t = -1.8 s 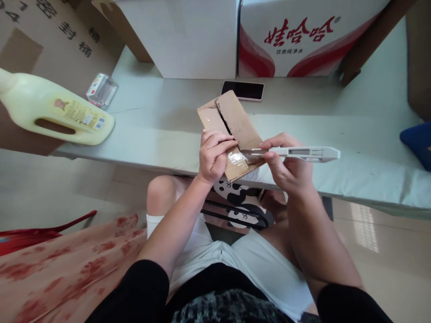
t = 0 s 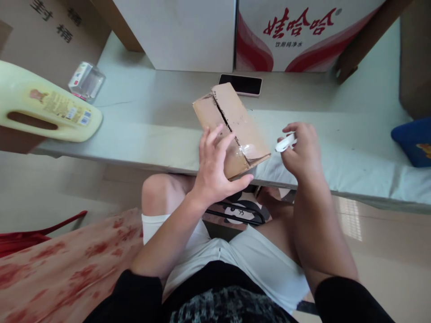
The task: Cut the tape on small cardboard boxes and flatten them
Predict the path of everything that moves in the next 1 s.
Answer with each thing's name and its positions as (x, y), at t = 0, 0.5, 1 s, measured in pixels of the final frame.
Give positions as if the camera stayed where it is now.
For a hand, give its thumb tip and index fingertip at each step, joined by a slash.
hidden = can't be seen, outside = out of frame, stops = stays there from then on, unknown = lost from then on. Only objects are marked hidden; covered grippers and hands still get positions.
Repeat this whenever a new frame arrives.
small brown cardboard box: (230, 128) (227, 128) (199, 124)
left hand: (251, 176)/(234, 135) (232, 167)/(215, 130) (166, 145)/(176, 129)
right hand: (281, 142)/(280, 134) (272, 153)/(271, 143) (270, 150)/(274, 138)

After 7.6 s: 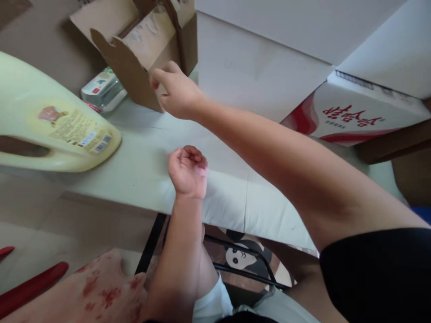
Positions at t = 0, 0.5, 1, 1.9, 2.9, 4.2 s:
small brown cardboard box: (140, 56) (135, 62) (261, 191) (335, 198) (333, 148) (292, 183)
white utility knife: hidden hidden hidden (352, 213) (352, 213) (328, 210)
left hand: (178, 142)/(192, 155) (158, 152)/(169, 157) unknown
right hand: (167, 97)/(157, 93) (159, 91)/(155, 95) (322, 216)/(309, 217) (327, 218)/(325, 198) (323, 221)/(319, 180) (319, 207)/(321, 206)

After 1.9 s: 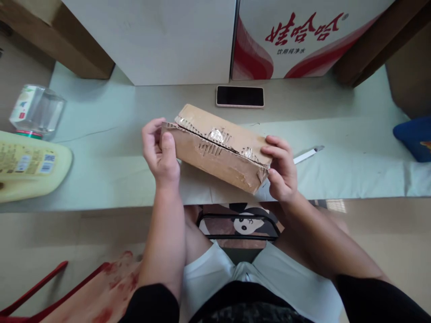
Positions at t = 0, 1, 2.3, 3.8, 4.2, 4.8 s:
small brown cardboard box: (215, 150) (221, 88) (215, 146) stops
white utility knife: (304, 156) (304, 156) (300, 160) (280, 205) (284, 208) (282, 188)
left hand: (165, 132)/(164, 124) (170, 128)/(182, 132) (182, 142)/(168, 120) (183, 134)/(173, 117) (184, 142)/(171, 119) (184, 142)/(173, 119)
right hand: (268, 171)/(260, 150) (257, 175)/(251, 132) (286, 160)/(294, 159) (283, 217)/(260, 205) (285, 218)/(265, 203) (280, 188)/(263, 185)

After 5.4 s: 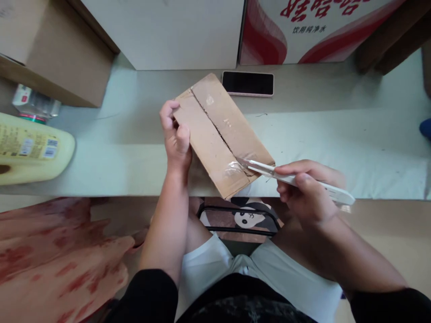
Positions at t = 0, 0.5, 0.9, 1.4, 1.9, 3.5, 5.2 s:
small brown cardboard box: (221, 135) (220, 136) (221, 136) (222, 136) (225, 135) (222, 134) (236, 126)
white utility knife: (298, 180) (296, 179) (306, 182) (305, 180) (333, 185) (302, 143) hidden
left hand: (186, 129)/(177, 106) (185, 129)/(178, 107) (185, 129)/(177, 107) (185, 129)/(177, 107) (187, 128)/(179, 106) (179, 121)/(175, 100) (183, 126)/(187, 127)
right hand: (292, 173)/(275, 173) (286, 171)/(272, 174) (301, 174)/(287, 176) (295, 171)/(281, 173) (332, 179)/(305, 179) (289, 146)/(291, 138) (272, 171)/(267, 147)

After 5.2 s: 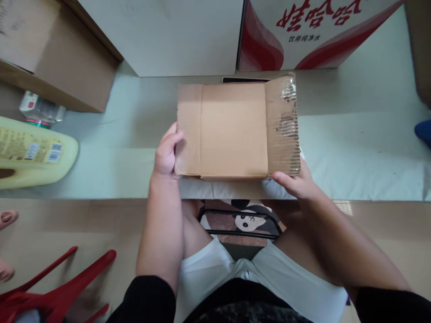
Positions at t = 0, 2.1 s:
small brown cardboard box: (236, 130) (226, 135)
left hand: (185, 131)/(189, 131) (170, 124)/(182, 126)
right hand: (272, 173)/(267, 149) (295, 136)/(286, 141)

